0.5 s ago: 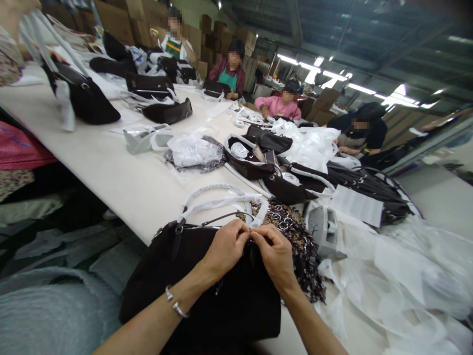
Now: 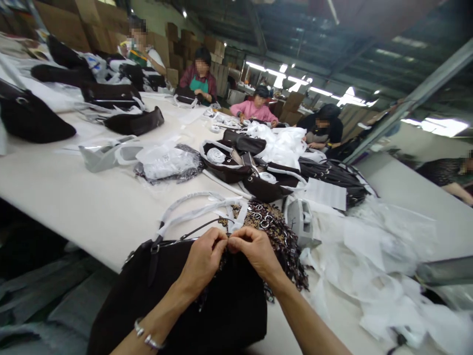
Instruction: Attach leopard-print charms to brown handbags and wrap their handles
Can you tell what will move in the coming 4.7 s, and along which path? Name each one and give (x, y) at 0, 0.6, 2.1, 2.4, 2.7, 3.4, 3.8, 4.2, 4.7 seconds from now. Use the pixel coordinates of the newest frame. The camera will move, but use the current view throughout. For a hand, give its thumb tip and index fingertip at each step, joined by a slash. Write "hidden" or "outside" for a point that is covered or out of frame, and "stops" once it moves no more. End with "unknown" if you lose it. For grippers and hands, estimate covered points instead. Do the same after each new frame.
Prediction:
dark brown handbag: (181, 301) (181, 301) (188, 313) (194, 329) (178, 327) stops
leopard-print charm: (220, 264) (225, 262) hidden (216, 249) (217, 245) (222, 232) (222, 272) (218, 271) (215, 279)
white foam wrapping sheet: hidden hidden hidden (289, 237) (235, 301) (200, 314) (209, 315) (208, 311) (211, 317)
left hand: (226, 239)/(227, 246) (231, 245)/(230, 250) (219, 252)/(223, 247) (218, 259)/(218, 255) (219, 261)/(218, 261) (218, 243)/(219, 246) (206, 284)/(224, 264) (210, 284)/(219, 267) (221, 269)/(220, 282)

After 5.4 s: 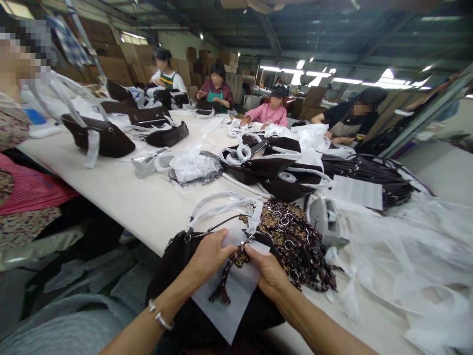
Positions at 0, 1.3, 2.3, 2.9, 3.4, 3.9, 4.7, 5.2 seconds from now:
leopard-print charm: (234, 261) hidden (215, 284) (209, 290) (211, 290) stops
white foam wrapping sheet: (229, 286) (234, 270) (222, 278) (216, 288) (221, 287) (221, 286) (223, 276) (222, 278)
left hand: (234, 245)/(233, 244) (226, 277)/(238, 255) (244, 246)/(237, 250) (243, 247)/(239, 251) (238, 250)/(239, 247) (239, 253)/(235, 248) (241, 250)/(241, 250) (244, 251)/(241, 252)

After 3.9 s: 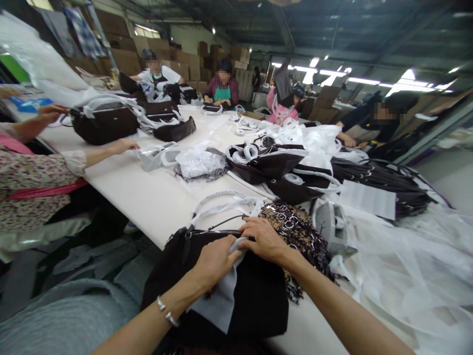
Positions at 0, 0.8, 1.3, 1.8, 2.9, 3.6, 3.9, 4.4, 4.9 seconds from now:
white foam wrapping sheet: (222, 286) (224, 277) (223, 279) (220, 284) (219, 285) (218, 286) (211, 275) (201, 285) (212, 266)
left hand: (242, 254)/(238, 249) (244, 252)/(244, 252) (247, 253)/(244, 253) (246, 251)/(243, 251) (239, 251)/(238, 253) (234, 262)/(234, 255) (215, 272)/(216, 270) (214, 271)/(218, 270) (213, 277)/(206, 275)

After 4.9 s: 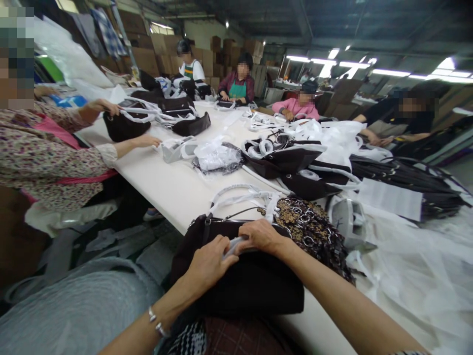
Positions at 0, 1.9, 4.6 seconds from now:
dark brown handbag: (238, 271) (238, 271) (180, 100)
white foam wrapping sheet: (233, 248) (238, 258) (197, 89)
left hand: (235, 257)/(227, 255) (236, 265)/(234, 261) (148, 76)/(138, 69)
right hand: (234, 251)/(242, 240) (360, 250)/(361, 256) (254, 94)/(253, 94)

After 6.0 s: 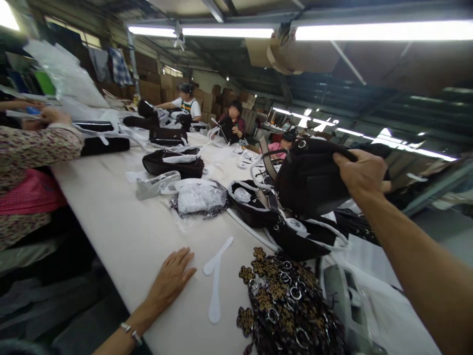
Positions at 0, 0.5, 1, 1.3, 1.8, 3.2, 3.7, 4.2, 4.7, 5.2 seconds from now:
dark brown handbag: (314, 179) (210, 336) outside outside outside outside outside (203, 349) (201, 325) outside
left hand: (193, 268)/(194, 255) (151, 284)/(178, 279) (154, 339)/(167, 303) (161, 315)/(169, 284) (193, 332)/(188, 309) (176, 354)/(164, 348) outside/(177, 343) (180, 290)/(178, 283) outside (190, 221)/(185, 212)
right hand: (336, 152)/(342, 153) (207, 342)/(206, 326) (206, 331)/(196, 312) (209, 263)/(191, 250) (206, 256)/(199, 247) (195, 271)/(189, 271) (196, 317)/(191, 322) (207, 260)/(205, 263) (257, 289)/(257, 276) (273, 340)/(282, 335)

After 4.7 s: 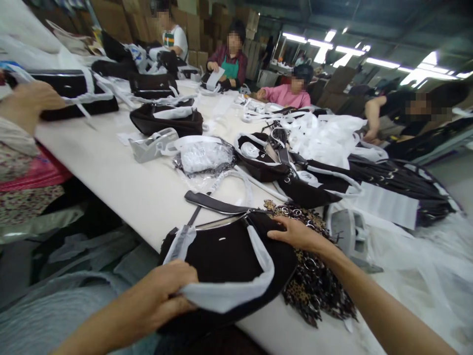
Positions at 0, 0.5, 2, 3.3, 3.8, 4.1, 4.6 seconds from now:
dark brown handbag: (225, 264) (233, 304) (238, 351) stops
leopard-print charm: hidden hidden hidden (286, 320) (313, 315) (314, 322) (310, 350)
left hand: (196, 292)/(191, 300) (198, 178)/(190, 169) (321, 283)/(326, 251) (308, 305)/(297, 303) (312, 311)/(306, 304) (298, 302)/(295, 297) (304, 300)/(298, 305)
right hand: (271, 233)/(270, 223) (287, 268)/(295, 264) (378, 266)/(374, 261) (318, 312)/(307, 281) (325, 299)/(311, 291) (325, 292)/(306, 289) (317, 306)/(300, 313)

